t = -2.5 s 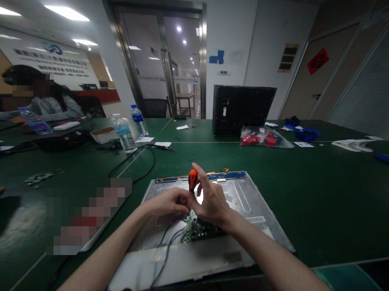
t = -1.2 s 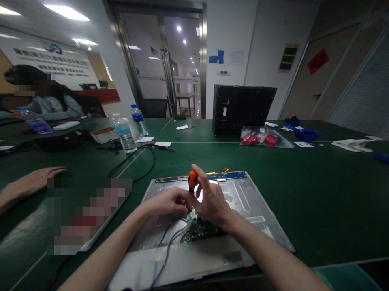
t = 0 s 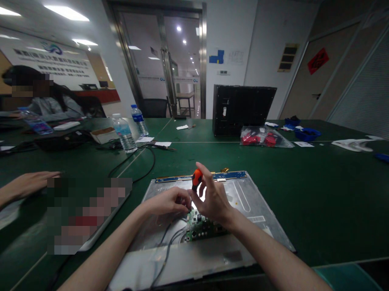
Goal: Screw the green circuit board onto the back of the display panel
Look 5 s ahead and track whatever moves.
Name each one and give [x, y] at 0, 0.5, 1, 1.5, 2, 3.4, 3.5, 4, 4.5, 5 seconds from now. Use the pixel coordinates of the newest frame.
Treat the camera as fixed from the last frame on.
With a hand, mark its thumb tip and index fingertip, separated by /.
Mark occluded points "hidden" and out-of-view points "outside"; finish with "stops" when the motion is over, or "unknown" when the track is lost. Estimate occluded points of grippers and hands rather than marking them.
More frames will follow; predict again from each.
orange and black screwdriver: [196, 185] [193, 188] [192, 187] [191, 187] [191, 187] [191, 186] [191, 186] [190, 187] [200, 178] [215, 166]
left hand: [188, 214]/[188, 212] [189, 213]/[188, 212] [189, 212]/[187, 211] [187, 211]/[186, 210] [187, 211]/[186, 210] [187, 212]/[187, 211] [187, 212]/[186, 211] [187, 211]/[185, 208] [189, 207]/[188, 207] [188, 189]/[189, 191]
right hand: [192, 191]/[198, 164] [190, 194]/[193, 166] [191, 195]/[192, 165] [189, 194]/[191, 166] [188, 195]/[190, 167] [190, 196]/[192, 167] [190, 195]/[192, 166] [188, 196]/[191, 167] [194, 186]/[205, 160] [210, 173]/[220, 147]

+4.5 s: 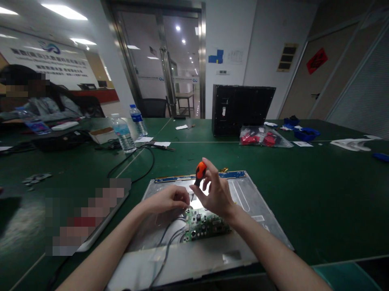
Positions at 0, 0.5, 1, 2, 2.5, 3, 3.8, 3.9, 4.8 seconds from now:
orange and black screwdriver: [199, 178] [214, 166] [227, 167] [208, 178] [201, 179] [202, 184] [200, 186] [199, 187] [199, 193]
left hand: [188, 207]/[187, 207] [188, 189]/[188, 191] [186, 193]/[186, 196] [181, 234]/[185, 243] [179, 234]/[185, 241] [178, 236]/[187, 241] [184, 236]/[184, 247] [184, 235]/[183, 246] [183, 237]/[186, 245]
right hand: [193, 186]/[203, 160] [209, 173]/[219, 147] [220, 171]/[229, 152] [200, 187]/[209, 162] [192, 182]/[203, 165] [194, 190]/[205, 168] [191, 194]/[203, 167] [190, 196]/[202, 166] [192, 204]/[203, 171]

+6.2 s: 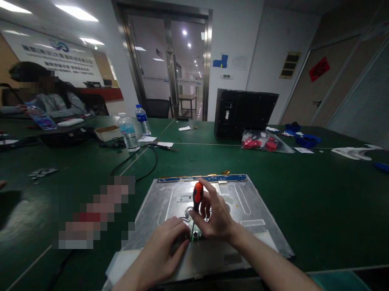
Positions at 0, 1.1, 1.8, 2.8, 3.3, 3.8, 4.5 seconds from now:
right hand: [192, 212]/[197, 181] [191, 221]/[194, 185] [191, 216]/[195, 180] [190, 218]/[195, 181] [187, 221]/[195, 184] [192, 222]/[195, 184] [188, 224]/[193, 187]

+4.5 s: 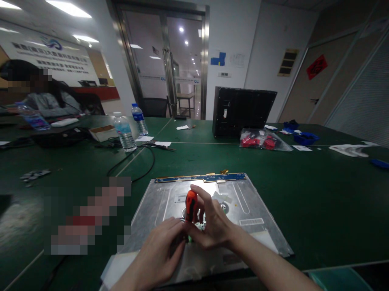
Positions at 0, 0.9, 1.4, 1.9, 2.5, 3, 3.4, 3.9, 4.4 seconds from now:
right hand: [185, 226]/[191, 188] [189, 223]/[191, 187] [186, 225]/[191, 189] [186, 222]/[192, 188] [189, 221]/[191, 187] [190, 221]/[191, 189] [185, 222]/[191, 190] [190, 219]/[191, 188] [191, 221]/[190, 189]

